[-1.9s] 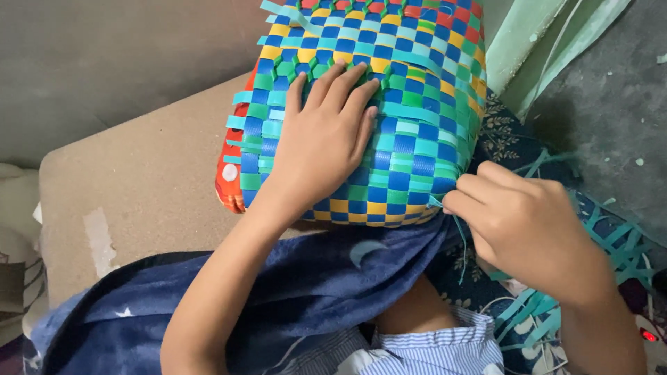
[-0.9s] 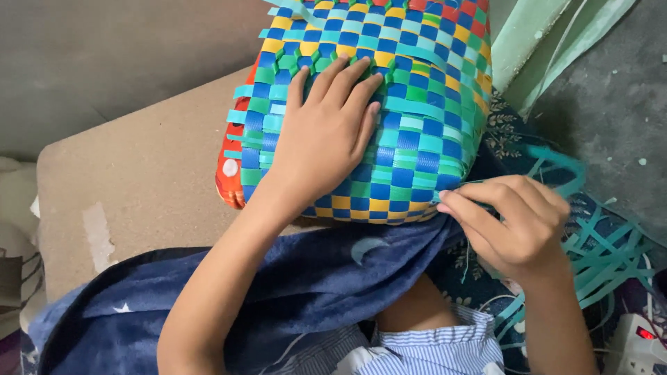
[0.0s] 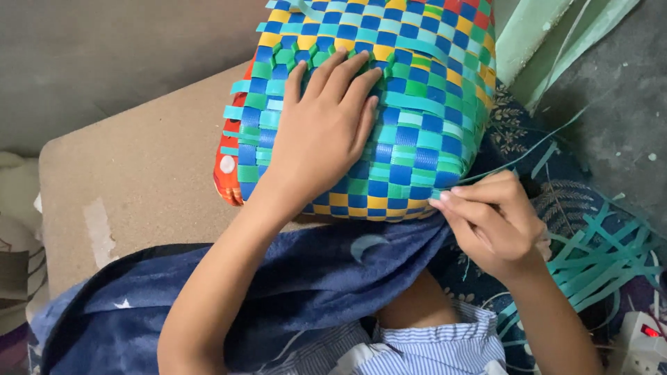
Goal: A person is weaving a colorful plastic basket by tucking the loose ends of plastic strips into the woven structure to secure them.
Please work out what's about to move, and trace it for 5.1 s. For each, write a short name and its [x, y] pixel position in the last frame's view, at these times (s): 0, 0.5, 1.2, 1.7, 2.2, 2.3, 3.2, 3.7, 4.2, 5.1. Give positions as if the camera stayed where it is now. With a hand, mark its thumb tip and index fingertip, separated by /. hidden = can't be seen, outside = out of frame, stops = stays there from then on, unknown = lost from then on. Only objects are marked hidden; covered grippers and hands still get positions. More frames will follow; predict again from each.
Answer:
colorful woven plastic basket: [362, 97] [368, 95] [380, 88] [350, 88] [345, 84] [346, 86] [343, 86] [339, 87] [343, 93] [335, 95]
long teal plastic strip: [442, 195] [554, 182] [531, 205] [524, 171] [510, 172] [509, 174] [509, 179] [476, 175] [492, 170] [473, 176]
left hand: [375, 100]/[373, 66] [379, 99]/[377, 63] [386, 99]/[386, 65] [365, 108]/[374, 105] [364, 115]/[372, 108] [366, 116]/[372, 108] [365, 118]/[369, 111] [364, 119]/[373, 120] [364, 120]/[376, 123] [356, 126]/[373, 129]
right hand: [440, 194]/[447, 198] [481, 188]/[487, 185] [397, 195]/[401, 177] [398, 188]/[386, 169] [395, 189]/[391, 177] [394, 192]/[386, 176] [381, 188]/[379, 186] [354, 215]/[366, 201] [415, 197]/[422, 199] [412, 189]/[415, 196]

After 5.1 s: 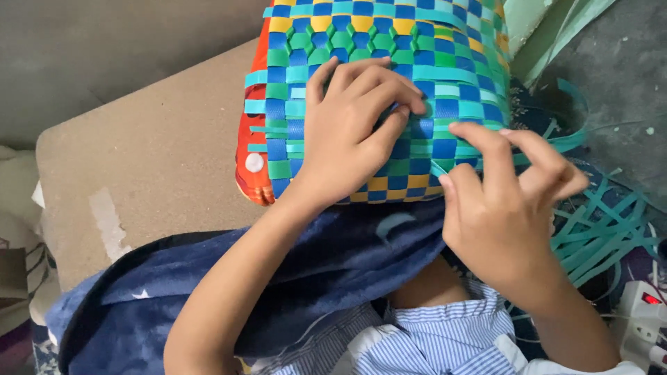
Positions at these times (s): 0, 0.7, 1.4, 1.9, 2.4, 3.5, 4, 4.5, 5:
colorful woven plastic basket: [377, 78] [375, 72] [375, 69] [375, 69] [369, 73] [376, 70] [381, 73] [381, 53] [407, 43]
long teal plastic strip: [523, 158] [555, 157] [547, 157] [544, 149] [542, 145] [541, 145] [533, 147] [540, 129] [556, 142]
left hand: [401, 111]/[417, 114] [401, 125]/[425, 97] [403, 128]/[425, 95] [400, 130]/[423, 98] [391, 116]/[393, 73] [371, 86]/[360, 30] [371, 86]/[361, 31] [433, 194]/[426, 169] [432, 187]/[425, 180]
right hand: [454, 174]/[459, 182] [454, 164]/[457, 166] [455, 163]/[453, 185] [443, 167]/[448, 169] [447, 164]/[452, 177] [442, 172]/[440, 175] [408, 194]/[406, 194] [483, 199]/[481, 191] [437, 196]/[439, 189]

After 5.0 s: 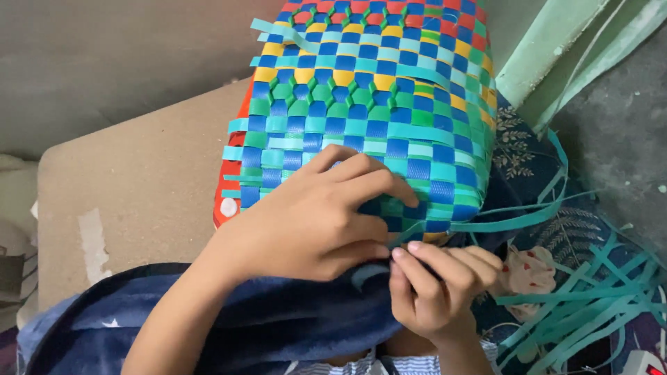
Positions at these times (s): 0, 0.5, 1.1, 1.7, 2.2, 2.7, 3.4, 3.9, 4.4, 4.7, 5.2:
colorful woven plastic basket: [363, 118] [361, 123] [359, 126] [350, 132] [350, 136] [347, 134] [343, 140] [354, 132] stops
long teal plastic strip: [509, 224] [503, 219] [504, 217] [494, 216] [496, 219] [497, 219] [503, 233] [514, 227] [518, 218] [527, 212] [508, 226]
left hand: [380, 261]/[375, 251] [335, 249]/[346, 227] [324, 215]/[322, 106] [325, 217]/[315, 110] [324, 220]/[315, 111] [323, 218]/[315, 111] [298, 180]/[307, 123] [202, 85]/[242, 61] [204, 87]/[246, 69] [211, 91]/[245, 79] [213, 94]/[246, 82]
right hand: [398, 259]/[398, 254] [392, 268]/[405, 268] [378, 252]/[378, 250] [384, 237]/[387, 248] [372, 240]/[379, 250] [368, 233]/[377, 248] [396, 259]/[384, 252] [390, 273]/[385, 239] [407, 251]/[410, 217] [402, 241]/[409, 236] [382, 227]/[377, 235]

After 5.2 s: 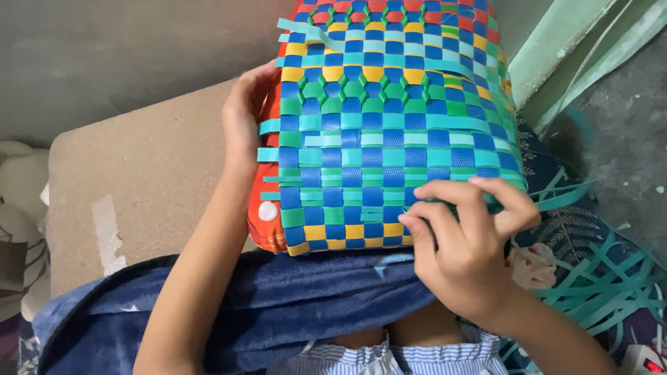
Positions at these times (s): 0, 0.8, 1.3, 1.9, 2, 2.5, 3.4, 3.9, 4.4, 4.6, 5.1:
long teal plastic strip: [548, 204] [528, 209] [518, 210] [525, 215] [527, 214] [551, 200] [502, 214] [510, 218] [507, 219] stops
left hand: [247, 78]/[278, 68] [253, 77]/[281, 73] [256, 83]/[281, 75] [258, 83]/[282, 76] [258, 84]/[280, 77] [257, 87]/[278, 80] stops
right hand: [418, 209]/[415, 216] [367, 232]/[366, 209] [372, 235]/[360, 226] [376, 233]/[353, 229] [379, 233]/[353, 229] [356, 230]/[360, 228] [370, 245]/[380, 242] [391, 229]/[405, 239] [392, 234]/[396, 222] [391, 239]/[395, 228] [378, 229]/[392, 233]

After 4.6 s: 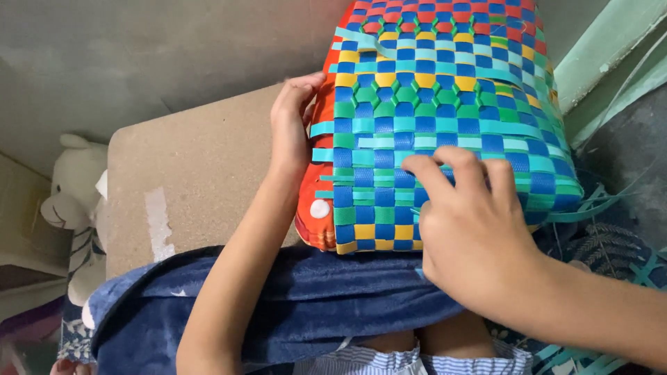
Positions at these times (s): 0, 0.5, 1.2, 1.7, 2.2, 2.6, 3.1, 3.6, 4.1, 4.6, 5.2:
right hand: [434, 232]/[437, 222] [422, 222]/[434, 227] [441, 215]/[454, 220] [430, 216]/[437, 213] [429, 228]/[436, 224] [409, 215]/[427, 208] [436, 228]/[419, 222] [442, 233]/[432, 228] [444, 233]/[438, 224] [443, 240]/[423, 226] [428, 238]/[435, 238]

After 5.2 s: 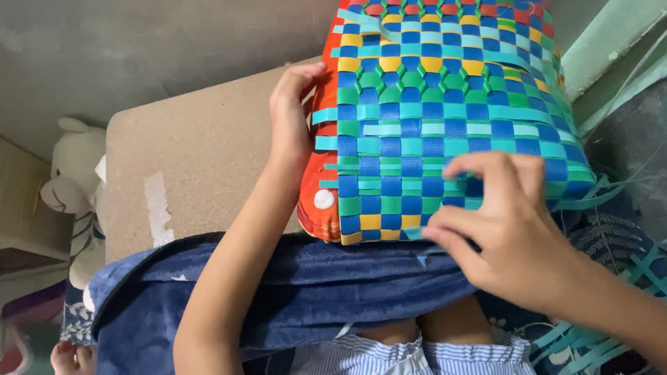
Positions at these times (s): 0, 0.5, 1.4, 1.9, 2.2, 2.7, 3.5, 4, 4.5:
left hand: [304, 73]/[325, 71] [307, 75]/[325, 73] [304, 80]/[319, 78] [307, 79]/[324, 76] [309, 78]/[329, 76] [311, 82]/[330, 79] stops
right hand: [434, 230]/[441, 230] [444, 204]/[441, 184] [436, 204]/[444, 214] [425, 204]/[434, 207] [412, 215]/[432, 187] [450, 228]/[434, 217] [429, 218]/[427, 198] [430, 225]/[442, 229] [443, 212]/[440, 207]

